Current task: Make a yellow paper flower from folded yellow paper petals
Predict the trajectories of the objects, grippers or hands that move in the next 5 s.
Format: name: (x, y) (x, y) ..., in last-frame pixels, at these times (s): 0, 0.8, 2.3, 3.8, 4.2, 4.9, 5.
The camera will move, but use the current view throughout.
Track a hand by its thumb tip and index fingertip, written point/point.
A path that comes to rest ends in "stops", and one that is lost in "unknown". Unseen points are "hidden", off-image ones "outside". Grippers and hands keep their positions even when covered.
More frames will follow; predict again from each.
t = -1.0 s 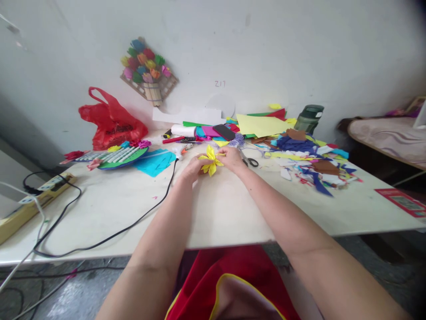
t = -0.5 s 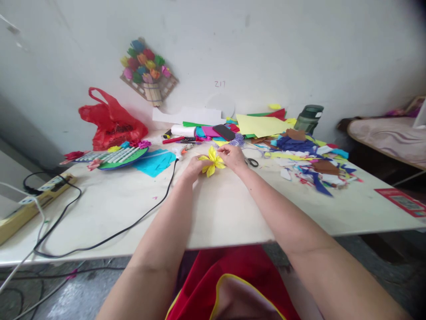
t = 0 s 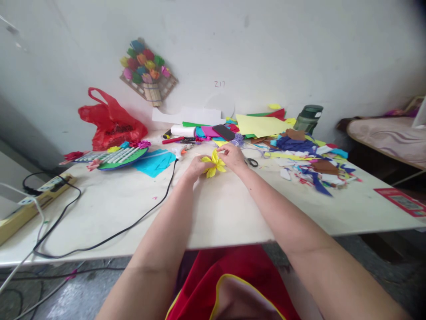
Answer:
right hand: (220, 154)/(217, 153) (218, 155)/(217, 156) (215, 159)/(213, 161) (217, 162)/(213, 158) (216, 158)/(211, 160) (219, 150)/(215, 148) (221, 148)/(218, 146)

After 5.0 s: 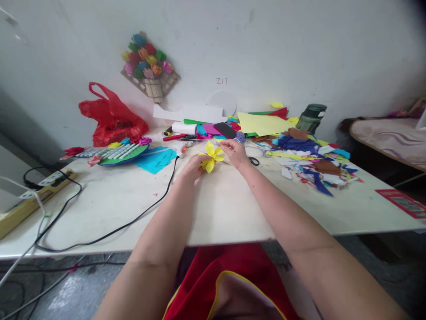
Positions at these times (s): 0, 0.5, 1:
right hand: (222, 146)/(219, 144) (223, 148)/(221, 144) (228, 154)/(224, 152)

